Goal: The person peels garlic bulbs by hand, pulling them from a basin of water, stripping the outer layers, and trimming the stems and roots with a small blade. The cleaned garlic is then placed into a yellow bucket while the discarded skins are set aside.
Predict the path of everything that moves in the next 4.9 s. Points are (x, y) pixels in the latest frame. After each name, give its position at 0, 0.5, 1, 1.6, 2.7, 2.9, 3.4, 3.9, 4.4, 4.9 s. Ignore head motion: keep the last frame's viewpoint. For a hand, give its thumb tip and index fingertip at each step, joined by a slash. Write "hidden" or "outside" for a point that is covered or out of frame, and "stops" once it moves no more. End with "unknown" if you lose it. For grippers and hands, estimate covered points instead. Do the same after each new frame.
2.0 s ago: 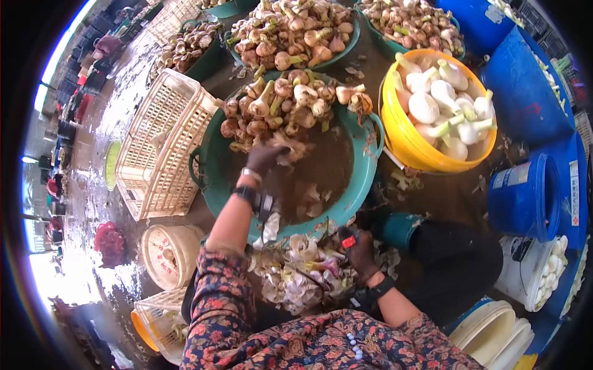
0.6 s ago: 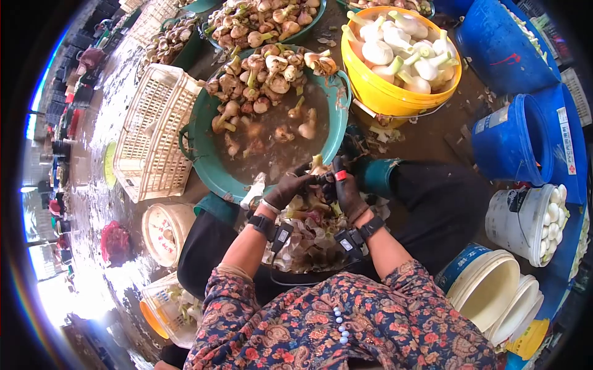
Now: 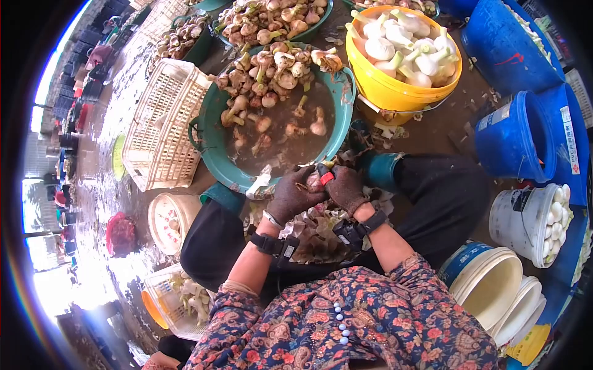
garlic bulb with green stem: (315, 180) (320, 173) (310, 179) (312, 181) (330, 164) (385, 75) hidden hidden hidden hidden
small garlic bulb: (294, 130) (294, 130) (294, 130) (294, 130) (294, 130) (294, 130) (305, 131) (310, 182) (321, 186) (312, 183)
small blade with red band: (325, 176) (342, 169) (326, 191) (328, 175) (352, 156) (409, 81) (360, 98) (339, 178) (340, 171) (327, 191)
left hand: (328, 194)/(318, 166) (321, 189)/(316, 165) (299, 185)/(297, 165) (321, 197)/(310, 169) (299, 159)/(287, 148) (314, 143)/(305, 127) (314, 148)/(314, 134) (316, 190)/(317, 171) (318, 190)/(309, 166) (302, 185)/(304, 183)
right hand: (320, 169)/(329, 176) (330, 161)/(319, 171) (314, 189)/(311, 169) (320, 180)/(312, 170) (347, 147)/(339, 154) (401, 67)/(401, 68) (353, 86)/(362, 96) (328, 168)/(329, 176) (334, 163)/(319, 176) (312, 193)/(311, 179)

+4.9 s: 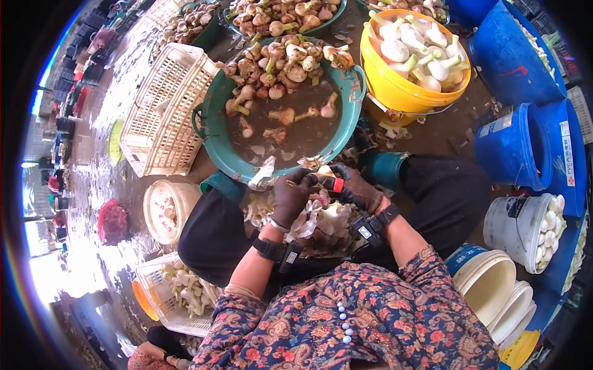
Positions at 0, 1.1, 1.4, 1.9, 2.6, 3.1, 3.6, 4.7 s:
small garlic bulb: (323, 175) (316, 123) (142, 75) hidden hidden hidden hidden hidden
garlic bulb: (275, 135) (275, 135) (276, 125) (300, 144) (324, 164) (326, 170) (322, 183) (318, 167)
small blade with red band: (335, 184) (331, 117) (286, 85) (312, 141) (350, 165) (338, 181) (334, 175) (335, 180)
left hand: (310, 176)/(313, 175) (276, 157)/(275, 156) (288, 144)/(290, 132) (308, 155)/(302, 134) (331, 180)/(324, 156) (315, 176)/(317, 174) (317, 180)/(314, 175) (303, 175)/(306, 174)
right hand: (322, 185)/(320, 172) (323, 111)/(320, 115) (277, 75)/(270, 93) (308, 136)/(316, 140) (339, 155)/(316, 170) (327, 175)/(322, 170) (320, 180)/(320, 179) (322, 177)/(319, 158)

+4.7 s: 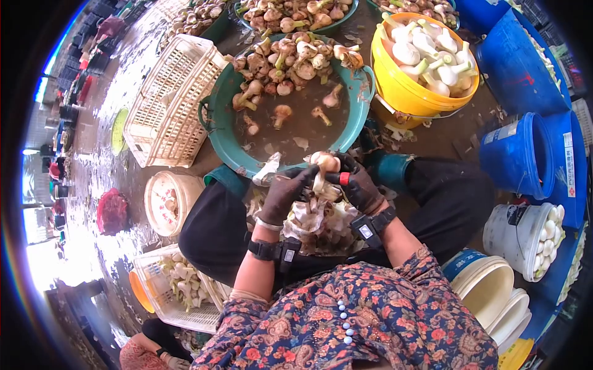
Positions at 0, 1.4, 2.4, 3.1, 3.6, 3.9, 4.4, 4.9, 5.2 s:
garlic bulb: (326, 165) (315, 167) (326, 163) (328, 166) (331, 164) (331, 166) (325, 168) (144, 94) hidden
small blade with red band: (342, 179) (343, 170) (343, 171) (354, 166) (354, 171) (351, 173) (350, 170) (351, 164) (339, 165)
left hand: (311, 172)/(313, 171) (322, 184)/(314, 160) (326, 174)/(319, 178) (309, 164)/(309, 170) (322, 179)/(314, 171) (321, 179)/(315, 174) (315, 181)/(302, 156) (224, 96)/(228, 90) (293, 113)/(281, 106)
right hand: (330, 175)/(327, 155) (334, 161)/(320, 171) (338, 160)/(337, 160) (347, 163)/(339, 156) (348, 165)/(335, 164) (344, 170)/(335, 172) (345, 163)/(332, 166) (346, 151)/(331, 162) (332, 152)/(321, 165)

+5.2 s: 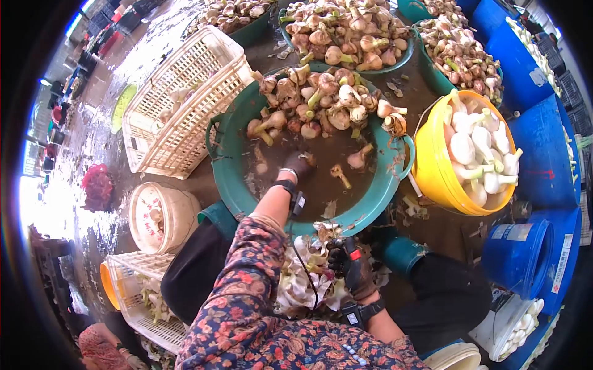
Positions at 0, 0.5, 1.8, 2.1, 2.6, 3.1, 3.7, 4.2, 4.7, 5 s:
large garlic bulb: (307, 159) (341, 253) (337, 278) (337, 276) (324, 273) (311, 278) (359, 247) (357, 264) (524, 192) (473, 100)
garlic bulb with long stem: (260, 165) (260, 165) (260, 165) (260, 165) (260, 165) (260, 165) (260, 165) (260, 165) (260, 165) (290, 173)
small blade with red band: (354, 253) (356, 257) (348, 259) (348, 257) (341, 284) (321, 301) (381, 252) (380, 258) (515, 205) (482, 104)
left hand: (312, 162)/(301, 149) (345, 244)/(337, 251) (323, 286)/(329, 271) (324, 281)/(330, 272) (315, 261)/(319, 261) (292, 257)/(302, 253) (253, 270)/(267, 270) (350, 275)/(342, 286) (328, 245)/(319, 231) (316, 174)/(301, 162)
right hand: (352, 239)/(334, 246) (349, 248)/(354, 245) (343, 250)/(329, 252) (339, 252)/(335, 254) (326, 278)/(329, 264) (316, 292)/(313, 281) (375, 245)/(362, 234) (367, 253)/(354, 246) (526, 196)/(522, 180) (484, 101)/(484, 95)

